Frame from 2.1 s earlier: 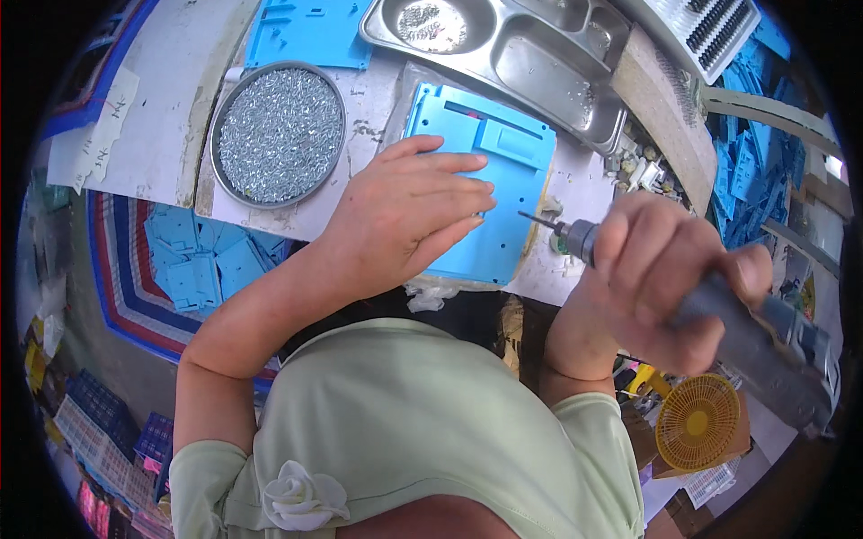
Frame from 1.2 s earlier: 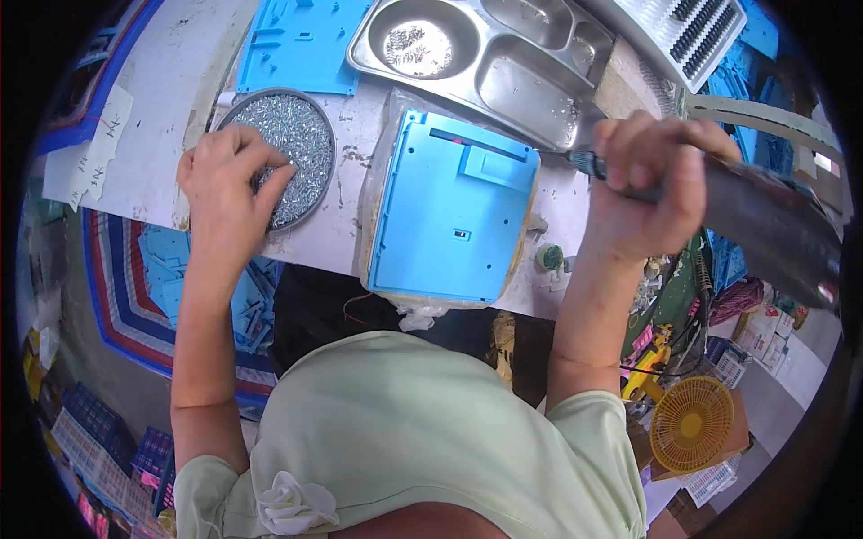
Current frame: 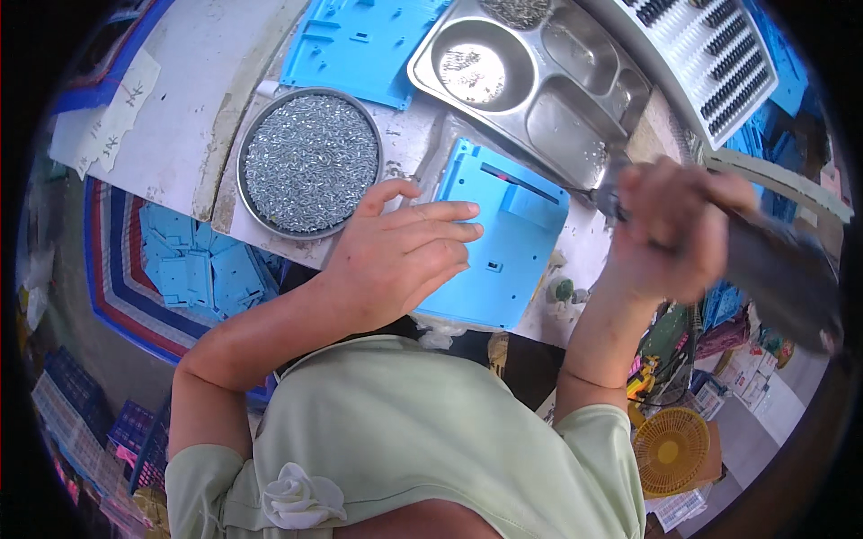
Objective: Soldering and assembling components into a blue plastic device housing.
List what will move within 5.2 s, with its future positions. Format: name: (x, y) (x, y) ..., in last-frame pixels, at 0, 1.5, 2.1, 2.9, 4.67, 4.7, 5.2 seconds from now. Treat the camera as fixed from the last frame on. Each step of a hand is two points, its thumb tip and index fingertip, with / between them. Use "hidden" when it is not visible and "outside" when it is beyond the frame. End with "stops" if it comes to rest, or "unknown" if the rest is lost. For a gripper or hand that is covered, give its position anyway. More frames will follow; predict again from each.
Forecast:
gray electric screwdriver: (728, 249) (645, 221) (608, 374) (584, 439) (689, 309) (688, 310) (685, 409)
left hand: (451, 261)/(458, 255) (367, 199)/(361, 193) (387, 223)/(389, 205) (405, 286)/(403, 278) (469, 258)/(500, 239) (469, 258)/(500, 239) (511, 191)/(534, 168)
right hand: (702, 217)/(705, 182) (508, 159)/(542, 142) (543, 395)/(545, 292) (558, 480)/(564, 424) (636, 266)/(658, 254) (641, 274)/(662, 261) (664, 383)/(698, 342)

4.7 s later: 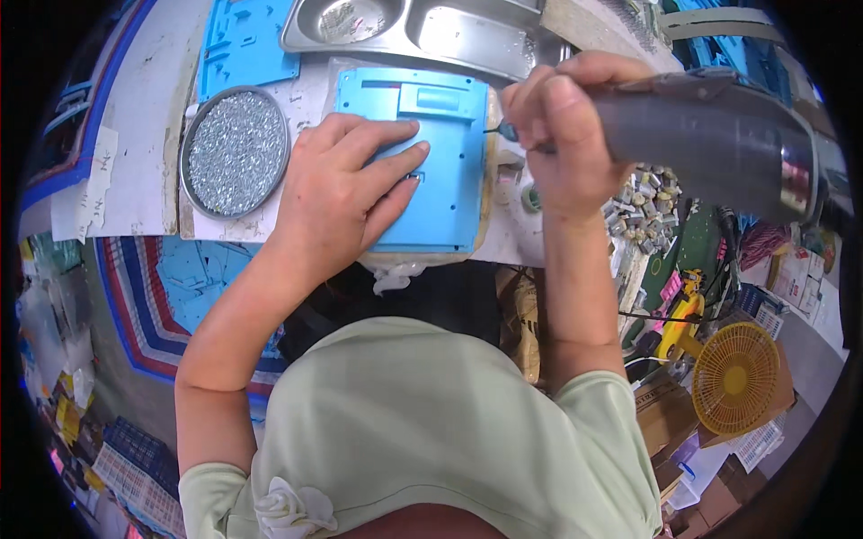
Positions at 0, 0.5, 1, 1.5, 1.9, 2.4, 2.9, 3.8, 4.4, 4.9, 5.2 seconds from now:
gray electric screwdriver: (667, 132) (719, 213) (709, 138) (729, 92) (702, 5) stops
open blue housing with circuit board: hidden hidden hidden outside hidden (397, 174) (398, 159) stops
left hand: (397, 183)/(418, 150) (399, 96)/(403, 61) (192, 319)/(189, 325) outside (182, 42)/(180, 18) (357, 265)/(355, 254) (383, 251)/(382, 220) (340, 256)/(332, 249) (369, 327)/(362, 323) (348, 260)/(343, 243) (352, 268)/(352, 255)
right hand: (565, 100)/(578, 69) (656, 218)/(684, 140) (679, 100)/(674, 51) (714, 86)/(755, 38) (496, 42)/(378, 49) (465, 158)/(477, 127) (479, 181)/(487, 178) (395, 241)/(391, 222) (353, 266)/(364, 241) (383, 270)/(378, 242) outside

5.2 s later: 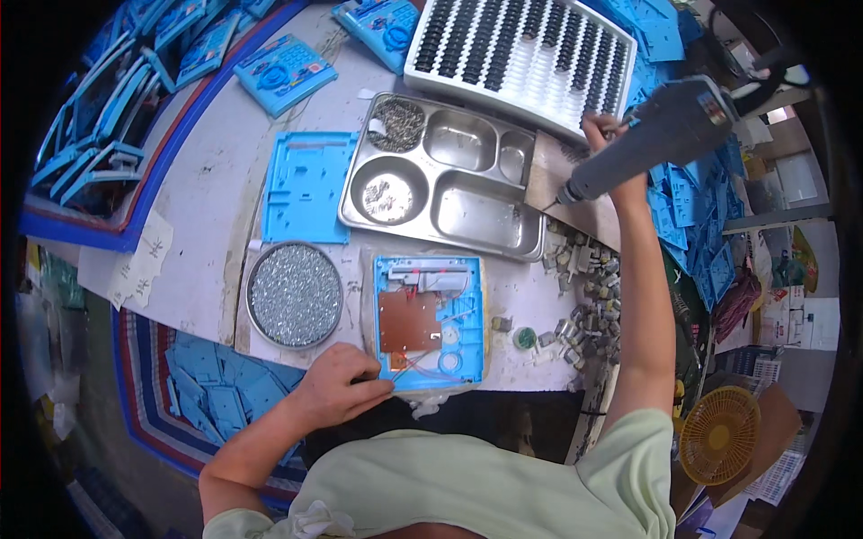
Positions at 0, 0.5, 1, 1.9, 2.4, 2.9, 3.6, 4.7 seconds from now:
white plastic plunger part: hidden hidden hidden hidden hidden (578, 260) (498, 365) (515, 371)
left hand: (385, 396)/(388, 388) (383, 401)/(387, 388) (379, 393)/(386, 380) (365, 395)/(373, 379) (441, 207)/(441, 197) (461, 133)/(463, 125) (445, 353)/(457, 349) (465, 321)/(457, 311)
right hand: (587, 122)/(589, 120) (567, 67)/(568, 60) (475, 363)/(466, 353) (551, 265)/(561, 255) (554, 248)/(556, 237) (571, 276)/(581, 279) (498, 375)/(506, 353) (521, 377)/(509, 351)

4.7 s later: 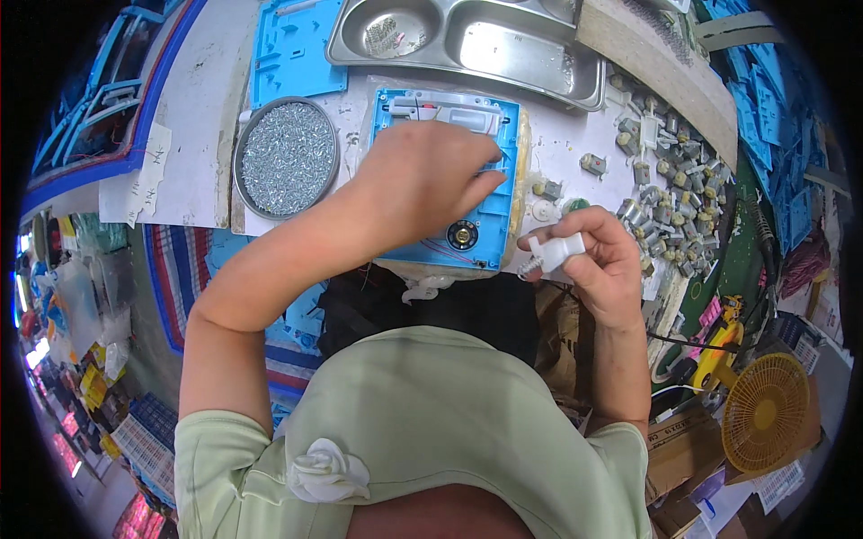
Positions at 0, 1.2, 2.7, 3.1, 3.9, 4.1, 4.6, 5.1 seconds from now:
white plastic plunger part: (556, 251) hidden (485, 201) stops
small silver motor: hidden hidden (677, 193) (657, 186) (616, 175) (652, 165) (654, 200) (593, 211)
left hand: (494, 177)/(485, 164) (447, 222)/(463, 206) (719, 171)/(694, 167) (672, 122)/(659, 115) (601, 151)/(585, 131) (640, 56)/(621, 41) (654, 41)/(646, 28) (705, 88)/(716, 74)
right hand: (566, 262)/(552, 223) (490, 217)/(487, 202) (685, 208)/(693, 204) (651, 182)/(669, 161) (617, 184)/(631, 169) (663, 175)/(663, 164) (671, 213)/(664, 194) (594, 229)/(605, 186)

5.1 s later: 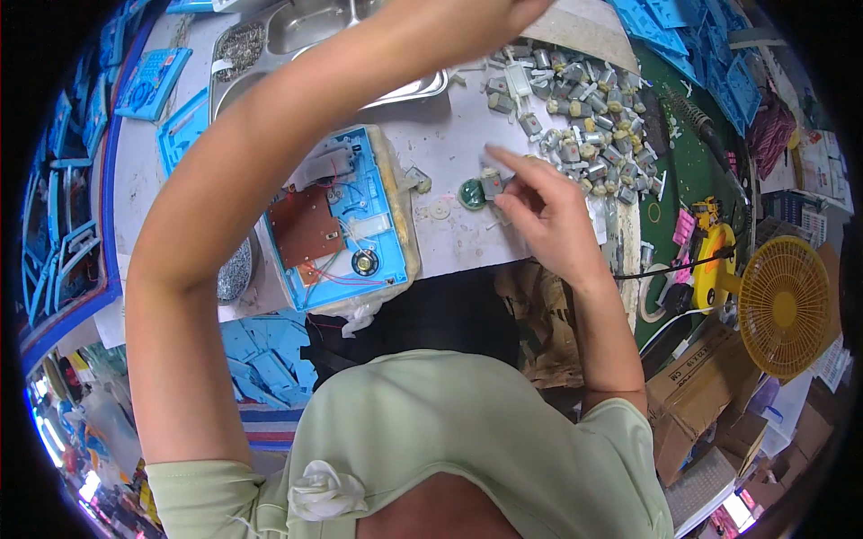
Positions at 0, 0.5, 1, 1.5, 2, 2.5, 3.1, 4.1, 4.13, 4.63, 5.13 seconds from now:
small silver motor: (492, 185) (489, 185) (392, 246) (393, 267) (384, 271) (446, 218) (421, 157) (377, 180) (375, 181) (371, 186) (366, 192)
left hand: (538, 3)/outside (357, 270)/(361, 258) (385, 279)/(368, 249) (378, 284)/(362, 265) (370, 283)/(356, 276) (344, 204)/(342, 168) (307, 212)/(298, 188) (322, 244)/(318, 231) (323, 243)/(318, 232) (327, 236)/(319, 227) (295, 238)/(291, 229)
right hand: (503, 202)/(492, 156) (502, 194)/(487, 169) (400, 273)/(383, 219) (406, 276)/(385, 246) (395, 275)/(373, 265) (449, 231)/(451, 204) (422, 174)/(430, 143) (389, 192)/(388, 166) (388, 193)/(387, 167) (318, 196)/(308, 187) (371, 182)/(375, 170)

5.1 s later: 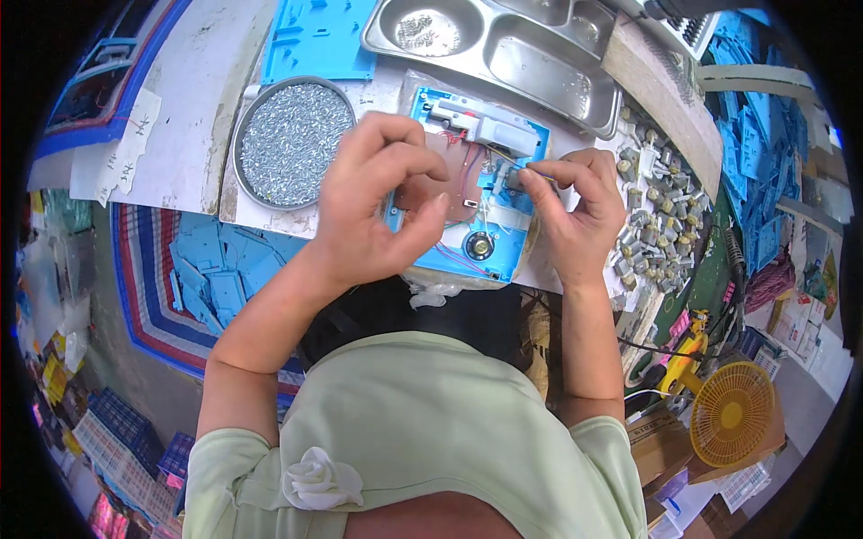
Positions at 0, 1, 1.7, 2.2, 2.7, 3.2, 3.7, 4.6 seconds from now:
black-handled soldering iron: hidden (737, 257) (691, 317) (591, 267) (590, 266) (602, 264) (602, 265) (597, 269)
left hand: (442, 184)/(455, 174) (504, 177)/(521, 169) (499, 180)/(512, 168) (492, 180)/(508, 167) (494, 178)/(506, 166) (495, 177)/(510, 167) (497, 183)/(506, 172) (492, 190)/(507, 183)
right hand: (521, 174)/(535, 167) (717, 302)/(723, 292) (704, 350)/(700, 313) (578, 281)/(591, 256) (576, 281)/(589, 253) (596, 280)/(608, 255) (592, 281)/(606, 255) (585, 287)/(598, 260)

